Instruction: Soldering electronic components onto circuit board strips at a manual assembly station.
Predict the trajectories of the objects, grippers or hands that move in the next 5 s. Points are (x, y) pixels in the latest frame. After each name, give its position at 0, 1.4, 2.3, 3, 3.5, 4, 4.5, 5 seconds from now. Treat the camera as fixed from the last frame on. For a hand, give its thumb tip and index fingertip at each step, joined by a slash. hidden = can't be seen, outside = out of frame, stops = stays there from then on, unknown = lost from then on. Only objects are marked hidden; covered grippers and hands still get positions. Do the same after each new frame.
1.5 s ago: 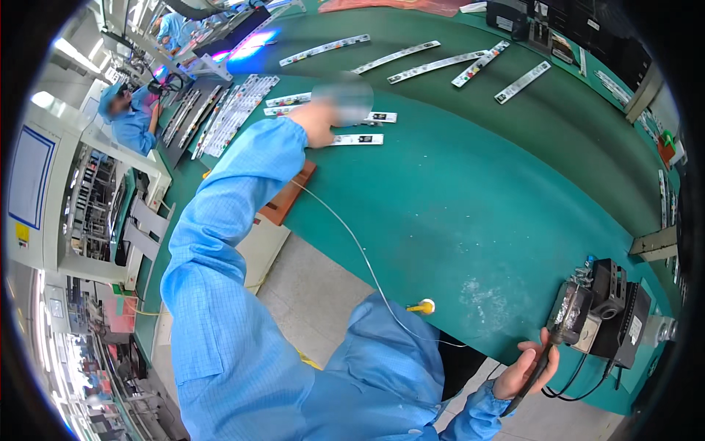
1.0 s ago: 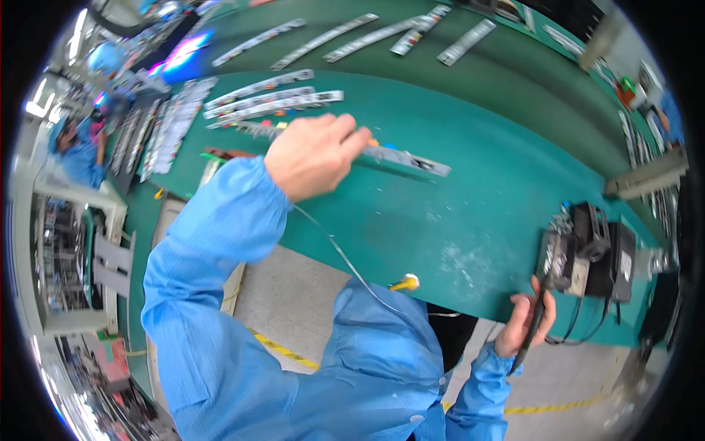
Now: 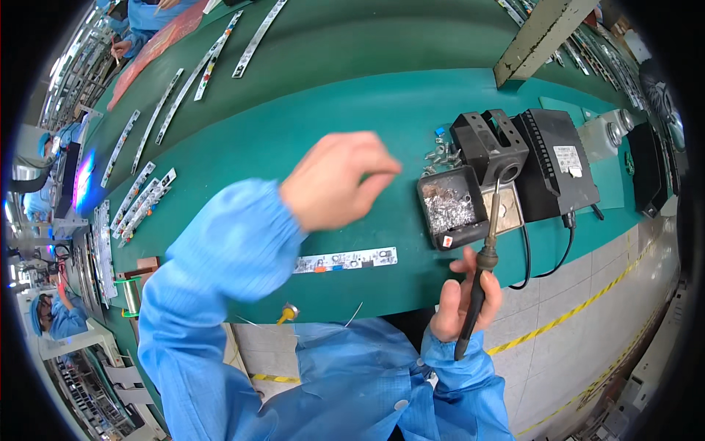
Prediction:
soldering iron: (486, 260) (409, 272) (408, 274) (411, 273) (409, 270) (403, 249) (384, 305) (419, 266)
white circuit board strip: (306, 265) (297, 283) (304, 282) (302, 281) (286, 281) stops
thin silver solder wire: (245, 320) (245, 320) (245, 320) (245, 320) (245, 320) (231, 312) (232, 322) (247, 314)
left hand: (380, 184)/(393, 174) (306, 272)/(317, 264) (343, 279)/(355, 276) (341, 285)/(356, 279) (345, 291)/(356, 284) (343, 327)/(337, 317) (360, 358)/(359, 350) (337, 306)/(328, 311)
right hand: (447, 288)/(484, 271) (399, 284)/(392, 282) (388, 295)/(383, 288) (394, 288)/(388, 285) (395, 291)/(396, 280) (400, 265)/(395, 248) (369, 342)/(382, 315) (440, 267)/(431, 256)

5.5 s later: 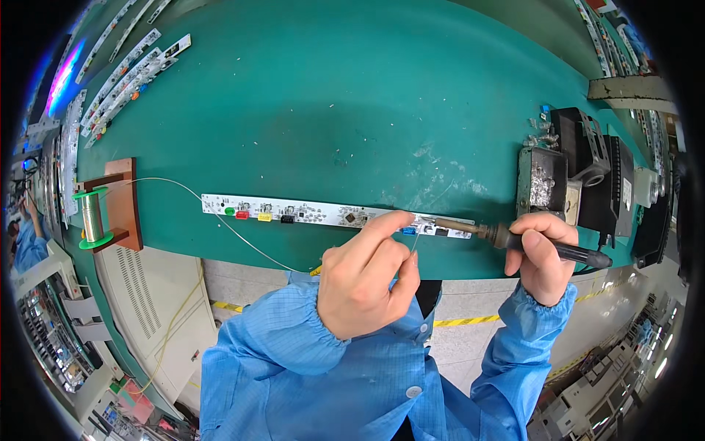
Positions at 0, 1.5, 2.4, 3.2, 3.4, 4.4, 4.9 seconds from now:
soldering iron: (507, 237) (536, 256) (406, 297) (407, 297) (408, 297) (541, 254) (501, 235)
white circuit board strip: (339, 215) (332, 214) (320, 212) (320, 211) (320, 212) (318, 213) (331, 225)
thin silver solder wire: (264, 254) (234, 257) (202, 193) (204, 194) (205, 194) (174, 243) (174, 243)
left hand: (402, 255)/(397, 261) (389, 280)/(381, 283) (350, 244)/(346, 244) (356, 244)/(351, 237) (358, 241)/(354, 235) (285, 271)/(263, 275) (217, 219)/(209, 195)
right hand: (529, 234)/(513, 226) (518, 283)/(541, 259) (406, 312)/(404, 304) (405, 314)/(408, 303) (408, 316)/(409, 303) (531, 270)/(547, 244) (480, 247)/(494, 240)

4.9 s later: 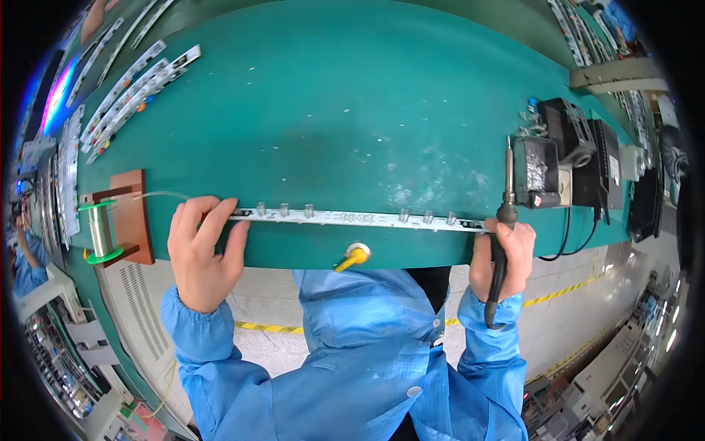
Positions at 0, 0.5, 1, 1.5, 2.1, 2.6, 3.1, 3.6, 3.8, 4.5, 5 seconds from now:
soldering iron: (506, 218) (520, 233) (526, 226) (544, 206) (535, 214) (534, 211) (534, 211) (528, 218) (498, 201) (448, 232) (442, 229)
white circuit board strip: (359, 218) (389, 222) (372, 233) (363, 165) outside stops
white circuit board strip: (132, 111) (132, 111) (132, 111) (132, 111) (132, 111) (132, 111) (150, 103) (376, 223) (383, 211) (380, 210) (387, 179)
white circuit board strip: (143, 94) (143, 94) (143, 94) (143, 94) (143, 94) (168, 80) (175, 68) stops
thin silver solder wire: (176, 195) (176, 195) (176, 195) (176, 195) (176, 195) (176, 195) (176, 195) (176, 195) (176, 195) (207, 245) (240, 281)
left hand: (236, 225)/(228, 201) (223, 221)/(221, 200) (236, 240)/(233, 221) (202, 148)/(208, 133) (162, 42)/(170, 29) (150, 110)/(154, 93) (150, 116)/(154, 98) (370, 226)/(394, 207) (391, 227)/(406, 211) (310, 360)/(304, 356) (397, 380)/(396, 382)
right hand: (487, 232)/(501, 221) (484, 249)/(522, 244) (498, 244)/(528, 229) (522, 227)/(546, 205) (521, 226)/(538, 204) (521, 219)/(539, 200) (521, 220)/(539, 201) (490, 237)/(529, 216) (478, 216)/(497, 193) (446, 252)/(441, 244) (448, 253)/(443, 241)

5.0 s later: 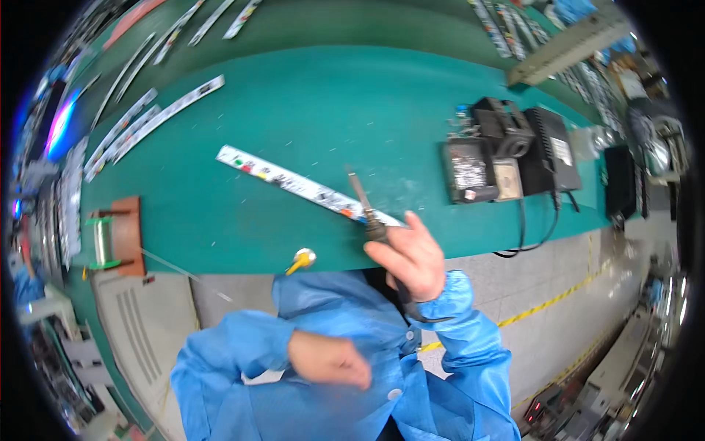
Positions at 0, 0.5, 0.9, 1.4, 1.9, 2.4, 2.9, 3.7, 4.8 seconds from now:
soldering iron: (378, 234) (390, 208) (409, 262) (438, 246) (409, 219) (442, 244) (443, 247) (446, 240) (422, 206)
white circuit board strip: (322, 195) (305, 194) (302, 235) (302, 235) (303, 218) (308, 224) (307, 225) (308, 223) (313, 220)
thin silver solder wire: (215, 290) (205, 288) (213, 285) (234, 281) (224, 286) (234, 271) (233, 274) (233, 275) (187, 284)
left hand: (360, 383)/(362, 388) (358, 311)/(370, 321) (374, 311)/(372, 312) (377, 312)/(374, 312) (343, 293)/(339, 291) (358, 268)/(352, 269) (357, 266)/(352, 270) (361, 263)/(354, 268) (314, 293)/(309, 290)
right hand: (389, 256)/(378, 244) (383, 236)/(385, 209) (387, 318)/(404, 281) (414, 277)/(440, 257) (400, 244)/(399, 220) (463, 268)/(455, 244) (454, 257)/(452, 246) (463, 249)/(453, 239) (407, 239)/(412, 209)

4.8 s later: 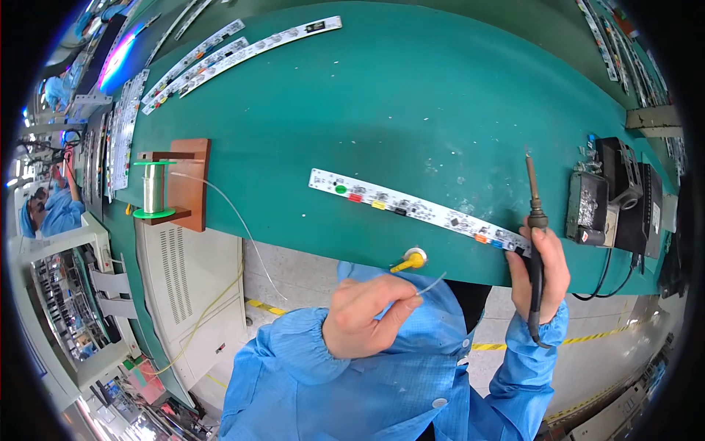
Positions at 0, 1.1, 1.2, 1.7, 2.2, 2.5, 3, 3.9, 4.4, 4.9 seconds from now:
soldering iron: (538, 229) (558, 265) (559, 264) (563, 264) (562, 262) (568, 263) (564, 261) (579, 253) (577, 251) (575, 248)
white circuit board strip: (427, 212) (454, 236) (456, 236) (446, 234) (435, 235) (442, 235) (441, 244) outside outside outside
thin silver solder wire: (259, 256) (227, 218) (226, 218) (229, 216) (224, 216) (234, 221) (225, 217) (147, 125) (223, 209) (229, 257)
left hand: (413, 297)/(410, 294) (308, 208)/(308, 197) (307, 209)/(306, 199) (318, 216)/(320, 198) (316, 221)/(319, 204) (327, 219)/(331, 198) (309, 225)/(314, 203) outside/(295, 3) (299, 267)/(289, 258) (243, 70)/(254, 48)
right hand: (511, 256)/(531, 231) (533, 267)/(554, 270) (531, 267)/(555, 271) (535, 270)/(560, 271) (528, 276)/(562, 272) (537, 278)/(569, 270) (524, 280)/(562, 266) (556, 274)/(580, 252) (557, 271)/(580, 248) (558, 262)/(580, 242)

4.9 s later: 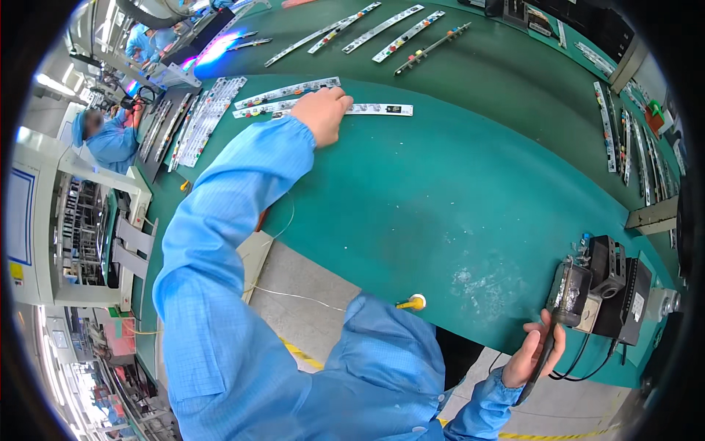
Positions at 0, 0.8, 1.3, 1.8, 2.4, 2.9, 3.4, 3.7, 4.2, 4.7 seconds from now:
soldering iron: (552, 325) (535, 319) (540, 337) (522, 310) (484, 360) (479, 350) (463, 350) (461, 348) (462, 350) (550, 348)
white circuit board strip: (344, 110) (436, 248) (466, 270) (447, 272) (444, 275) (440, 273) (440, 273) (439, 274) (439, 273) (447, 278)
thin silver solder wire: (270, 259) (270, 259) (270, 259) (259, 248) (335, 289) (330, 270) (330, 264) (330, 264) (331, 263) (339, 276)
left hand: (333, 120)/(346, 105) (430, 269)/(456, 238) (473, 271)/(483, 278) (341, 317)/(354, 303) (437, 387)/(445, 383) (436, 304)/(435, 303) (441, 302)/(438, 300) (444, 300)/(442, 299) (445, 300)/(443, 299) (441, 309)/(444, 306)
right hand: (535, 336)/(557, 321) (502, 335)/(529, 325) (511, 333)/(530, 331) (500, 320)/(516, 309) (450, 378)/(475, 371) (462, 367)/(477, 354) (451, 367)/(452, 352) (452, 365)/(452, 351) (450, 369)/(452, 354) (531, 367)/(549, 350)

